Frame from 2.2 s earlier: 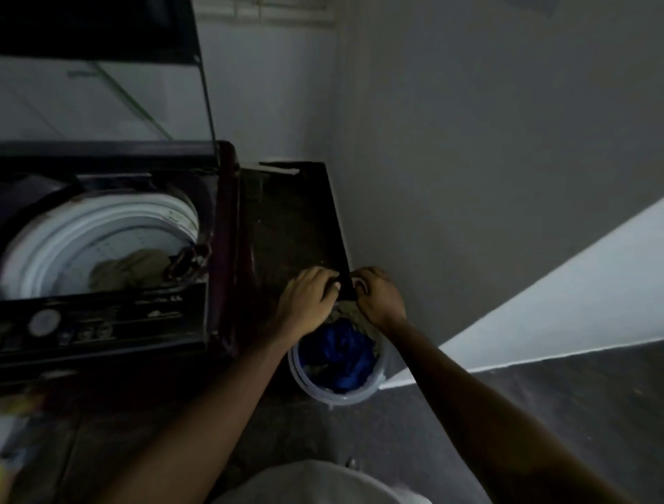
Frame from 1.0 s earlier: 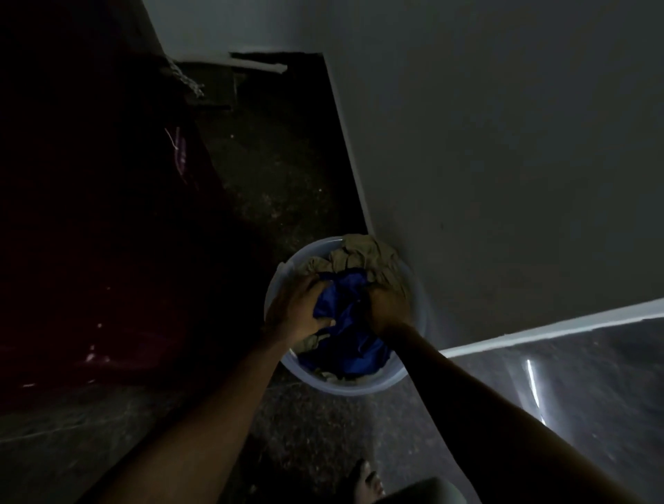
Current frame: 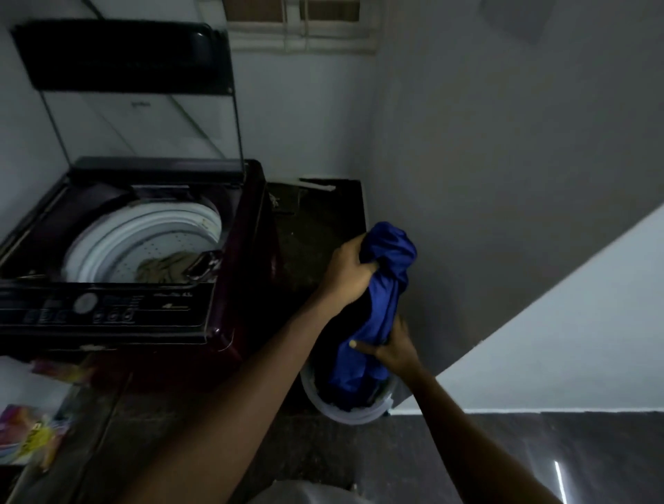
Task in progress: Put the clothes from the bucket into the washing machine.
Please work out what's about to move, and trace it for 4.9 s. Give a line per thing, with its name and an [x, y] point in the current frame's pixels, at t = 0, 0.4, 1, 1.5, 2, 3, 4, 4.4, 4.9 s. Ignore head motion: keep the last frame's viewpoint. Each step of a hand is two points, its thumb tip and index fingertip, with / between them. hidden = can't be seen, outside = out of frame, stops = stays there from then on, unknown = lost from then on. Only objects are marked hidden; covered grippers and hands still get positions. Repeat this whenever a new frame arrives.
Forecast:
blue satin garment: [373, 307] [352, 283] [318, 265] [316, 239] [339, 252] [318, 198] [136, 208] [155, 273] [155, 273]
left hand: [374, 262]/[379, 242] [304, 262]/[298, 228] [324, 204]/[309, 183] [275, 162]/[263, 150] [322, 257]/[312, 193] [299, 206]/[290, 189] [102, 200]/[92, 177] [129, 236]/[125, 217] [198, 230]/[198, 212]
right hand: [351, 339]/[381, 304] [394, 280]/[382, 262] [335, 251]/[368, 205] [357, 282]/[351, 285] [352, 195]/[339, 190] [341, 201]/[337, 167] [100, 196]/[116, 172] [153, 240]/[161, 226] [219, 222]/[219, 217]

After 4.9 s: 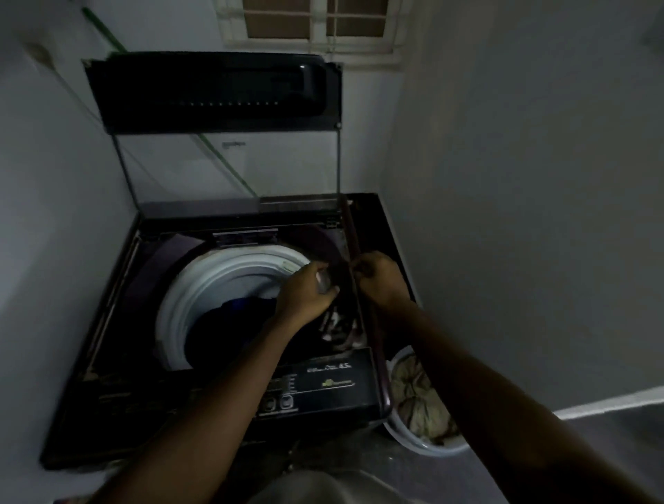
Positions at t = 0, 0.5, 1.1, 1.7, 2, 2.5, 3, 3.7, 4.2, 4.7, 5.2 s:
olive garment with orange print: [411, 374] [411, 374] [411, 374] [431, 364] [429, 362] [470, 347] [478, 335] [465, 309] [441, 269] [281, 271] [260, 329]
left hand: [336, 287]/[325, 265] [495, 337]/[470, 313] [483, 377]/[466, 360] [433, 380]/[425, 366] [430, 375]/[411, 363] [488, 331]/[489, 325] [516, 286]/[537, 269] [507, 291]/[494, 263] [439, 269]/[449, 234] [287, 252]/[279, 236] [274, 293]/[262, 263]
right hand: [361, 276]/[355, 269] [493, 337]/[484, 331] [506, 381]/[499, 373] [448, 360]/[449, 364] [453, 361]/[448, 361] [516, 324]/[510, 326] [511, 363]/[498, 351] [535, 341]/[536, 287] [503, 269]/[493, 256] [304, 251]/[298, 239] [311, 286]/[299, 281]

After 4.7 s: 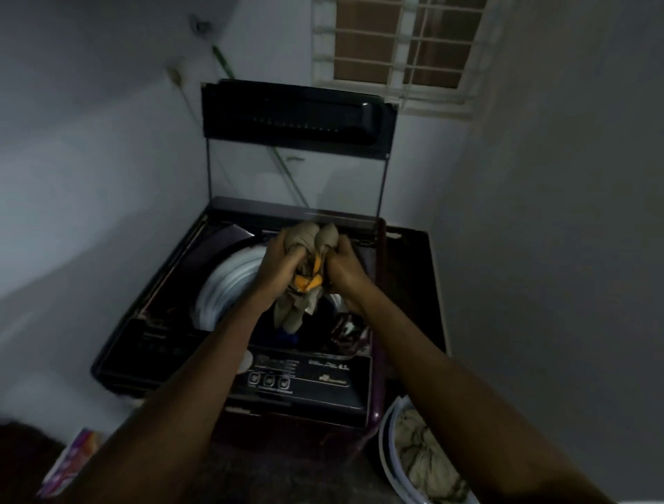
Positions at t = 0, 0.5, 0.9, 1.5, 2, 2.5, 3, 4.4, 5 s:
olive garment with orange print: [307, 270] [277, 321] stops
large khaki cloth: [427, 457] [427, 457] [427, 457] [427, 457] [442, 450] [443, 452] [494, 444] [533, 430] [521, 417]
left hand: [308, 246]/[308, 235] [295, 285]/[291, 258] [407, 316]/[406, 293] [505, 437]/[497, 418] [446, 437]/[438, 427] [446, 425]/[443, 425] [522, 402]/[524, 411] [524, 334]/[519, 335] [557, 323]/[546, 313]
right hand: [324, 250]/[323, 239] [328, 287]/[319, 280] [426, 313]/[420, 309] [538, 434]/[534, 425] [468, 447]/[470, 439] [476, 442]/[475, 437] [521, 461]/[525, 437] [606, 366]/[597, 369] [558, 390]/[553, 362]

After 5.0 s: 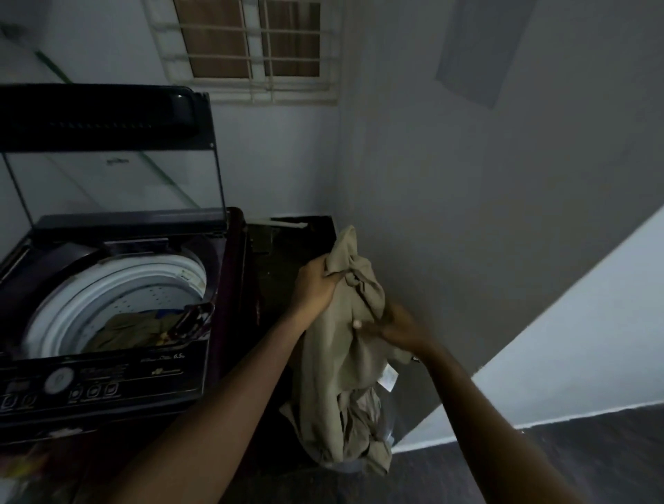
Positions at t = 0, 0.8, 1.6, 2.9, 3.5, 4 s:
large khaki cloth: [340, 353] [337, 337] [361, 340] [360, 306] [330, 285] [357, 274]
left hand: [346, 265]/[343, 259] [327, 240]/[329, 228] [361, 300]/[342, 242] [367, 258]/[323, 232] [310, 208]/[278, 196] [352, 276]/[313, 216]
right hand: [355, 321]/[359, 300] [365, 271]/[365, 238] [367, 237]/[359, 240] [358, 216]/[349, 203] [379, 302]/[372, 291] [367, 198]/[355, 204]

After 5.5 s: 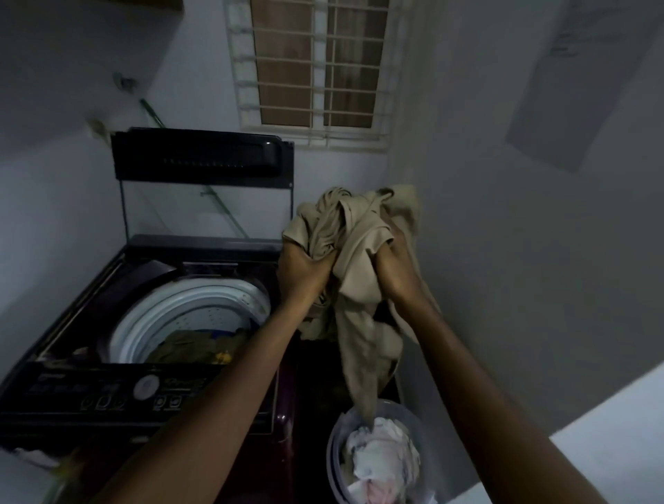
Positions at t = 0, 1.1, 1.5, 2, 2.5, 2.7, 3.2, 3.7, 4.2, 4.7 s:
large khaki cloth: [358, 265] [128, 250] [154, 254] [212, 327] [200, 332] stops
pink and white cartoon-print cloth: [382, 462] [382, 462] [382, 462] [382, 462] [382, 462] [382, 462] [382, 462] [382, 462] [382, 462] [390, 447]
left hand: [341, 246]/[311, 229] [68, 208]/[35, 196] [113, 228]/[94, 212] [170, 327]/[171, 323] [203, 312]/[211, 310] [238, 308]/[245, 300] [367, 370]/[362, 358] [385, 432]/[380, 419] [368, 461]/[366, 442] [397, 430]/[391, 434]
right hand: [374, 232]/[380, 213] [93, 203]/[110, 177] [141, 222]/[156, 205] [196, 331]/[213, 316] [242, 306]/[239, 302] [272, 304]/[272, 300] [388, 371]/[385, 368] [411, 436]/[411, 432] [387, 459]/[387, 447] [412, 456]/[411, 441]

